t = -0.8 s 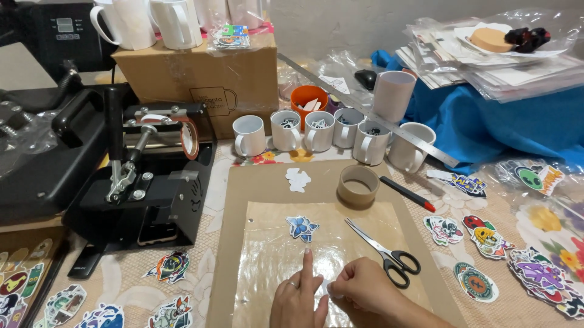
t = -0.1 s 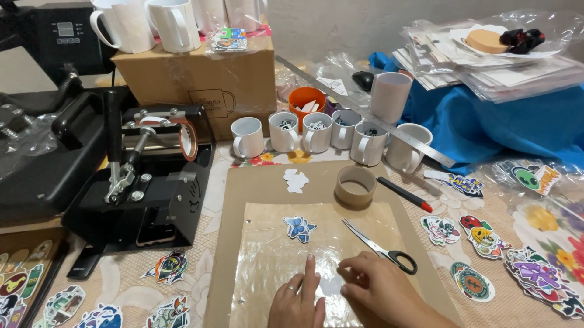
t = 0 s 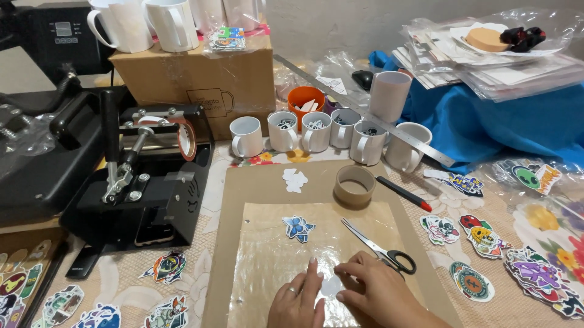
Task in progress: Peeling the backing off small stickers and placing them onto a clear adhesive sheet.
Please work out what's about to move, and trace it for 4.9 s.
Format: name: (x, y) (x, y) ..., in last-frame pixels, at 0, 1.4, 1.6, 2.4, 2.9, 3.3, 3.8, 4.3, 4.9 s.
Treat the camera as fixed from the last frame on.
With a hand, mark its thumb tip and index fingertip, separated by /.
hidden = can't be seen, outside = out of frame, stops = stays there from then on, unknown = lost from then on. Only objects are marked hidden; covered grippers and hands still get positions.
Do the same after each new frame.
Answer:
small light-blue butterfly sticker: (329, 287) (290, 184) stops
pointy blue sticker with white back: (297, 228) (297, 228) (297, 228) (299, 232) (320, 265) (338, 256) (343, 250) (336, 255) (342, 254)
small white-backed sticker piece: hidden hidden hidden hidden hidden (324, 271) (324, 266) (326, 284) hidden
left hand: (322, 299)/(313, 262) (291, 287)/(298, 282) unknown
right hand: (339, 293)/(336, 271) (370, 258)/(372, 255) (383, 274)/(376, 259) (304, 228)/(302, 228) (330, 262)/(318, 257) (345, 259)/(341, 250) (330, 269)/(322, 273) (338, 262)/(330, 265) (397, 270)/(389, 255)

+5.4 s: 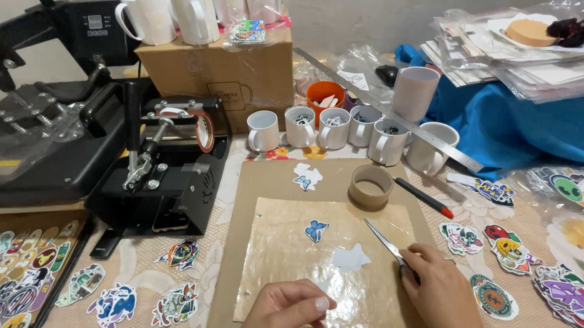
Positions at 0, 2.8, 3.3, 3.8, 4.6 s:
black-handled scissors: (400, 257) hidden hidden (408, 281) (364, 263)
left hand: (325, 301)/(334, 305) (339, 283)/(351, 281) (340, 280)/(352, 280) (331, 293)/(343, 282) (304, 306)/(326, 288)

